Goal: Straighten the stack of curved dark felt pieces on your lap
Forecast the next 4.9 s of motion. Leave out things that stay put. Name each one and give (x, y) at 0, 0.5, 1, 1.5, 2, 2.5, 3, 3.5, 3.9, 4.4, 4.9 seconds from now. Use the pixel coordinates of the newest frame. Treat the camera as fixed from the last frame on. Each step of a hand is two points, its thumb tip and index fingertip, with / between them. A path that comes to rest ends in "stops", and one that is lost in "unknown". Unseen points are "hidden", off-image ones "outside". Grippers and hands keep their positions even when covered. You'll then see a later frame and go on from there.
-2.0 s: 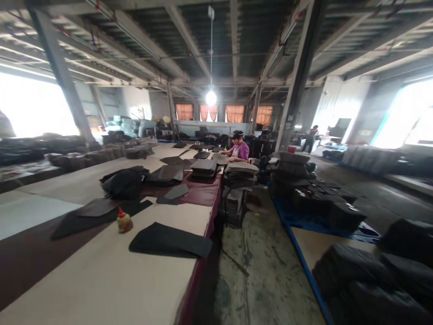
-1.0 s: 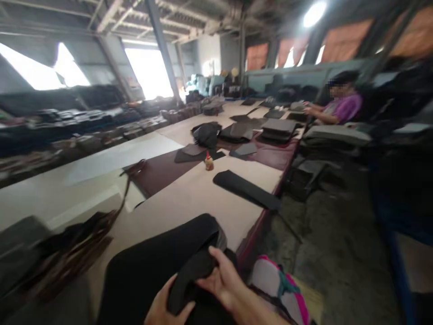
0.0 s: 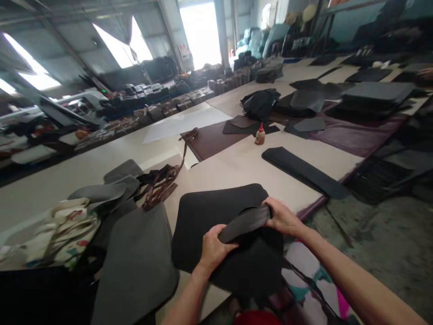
stack of curved dark felt pieces: (244, 226) (230, 273) (232, 255) (230, 248) (236, 255) (240, 255) (235, 256) stops
left hand: (235, 245)/(229, 230) (207, 281)/(211, 257) (224, 280)/(211, 240) (220, 276)/(214, 233) (217, 273)/(214, 233) (218, 276)/(214, 234) (217, 280)/(214, 237) (219, 283)/(218, 238) (217, 283)/(217, 237) (221, 281)/(218, 238) (221, 280)/(218, 237)
right hand: (263, 221)/(262, 209) (249, 282)/(251, 236) (245, 262)/(246, 224) (244, 257)/(243, 228) unknown

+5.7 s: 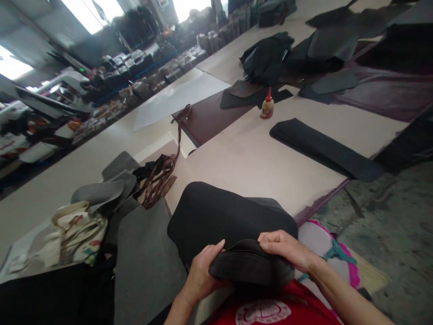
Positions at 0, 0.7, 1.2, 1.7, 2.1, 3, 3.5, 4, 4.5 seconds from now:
right hand: (262, 247)/(270, 255) (266, 255)/(258, 258) (261, 246)/(258, 249) (265, 258)/(259, 262) (261, 248)/(259, 251) (262, 246)/(256, 249) (263, 258)/(257, 261) (260, 247)/(255, 249) (263, 258)/(257, 262)

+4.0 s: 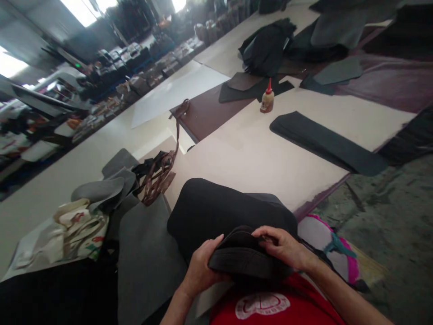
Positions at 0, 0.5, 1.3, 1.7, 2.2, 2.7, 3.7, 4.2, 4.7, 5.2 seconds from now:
right hand: (258, 243)/(254, 245) (261, 254)/(255, 257) (258, 244)/(254, 243) (261, 254)/(254, 257) (258, 247)/(257, 255) (260, 248)/(254, 253) (257, 244)/(254, 244) (258, 252)/(253, 256) (258, 247)/(252, 252) (256, 250)/(252, 254)

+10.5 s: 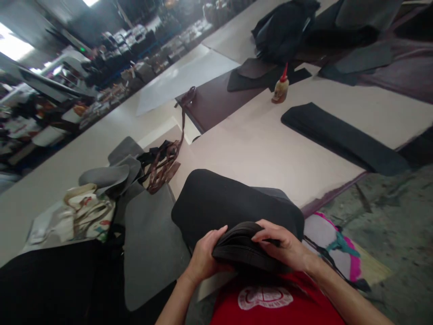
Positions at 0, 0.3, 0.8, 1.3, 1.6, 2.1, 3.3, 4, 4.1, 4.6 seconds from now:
left hand: (233, 271)/(226, 227) (235, 271)/(226, 228) (235, 271)/(227, 228) (234, 272)/(227, 228) (234, 271)/(227, 228) (234, 272)/(227, 228) (228, 262)/(224, 255) (232, 264)/(224, 257) stops
right hand: (261, 243)/(253, 245) (262, 247)/(254, 251) (261, 255)/(254, 253) (260, 252)/(253, 252) (260, 248)/(253, 250) (259, 254)/(255, 252) (259, 244)/(251, 250) (260, 264)/(252, 258) (260, 262)/(253, 259) (259, 259)/(254, 260)

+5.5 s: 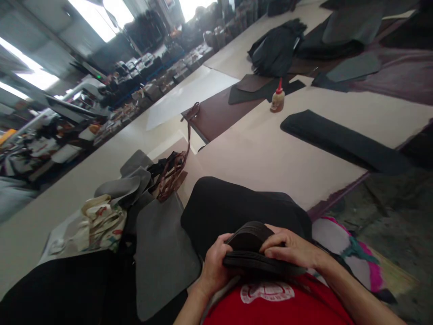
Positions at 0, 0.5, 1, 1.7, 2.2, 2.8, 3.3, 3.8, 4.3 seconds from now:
left hand: (243, 271)/(233, 259) (243, 271)/(233, 257) (243, 271)/(233, 258) (245, 271)/(237, 253) stops
right hand: (265, 256)/(262, 260) (267, 258)/(261, 258) (266, 255)/(261, 259) (265, 248)/(255, 244) (266, 258)/(258, 257) (266, 250)/(255, 253) (263, 254)/(257, 255) (267, 251)/(256, 255) (264, 249)/(254, 251)

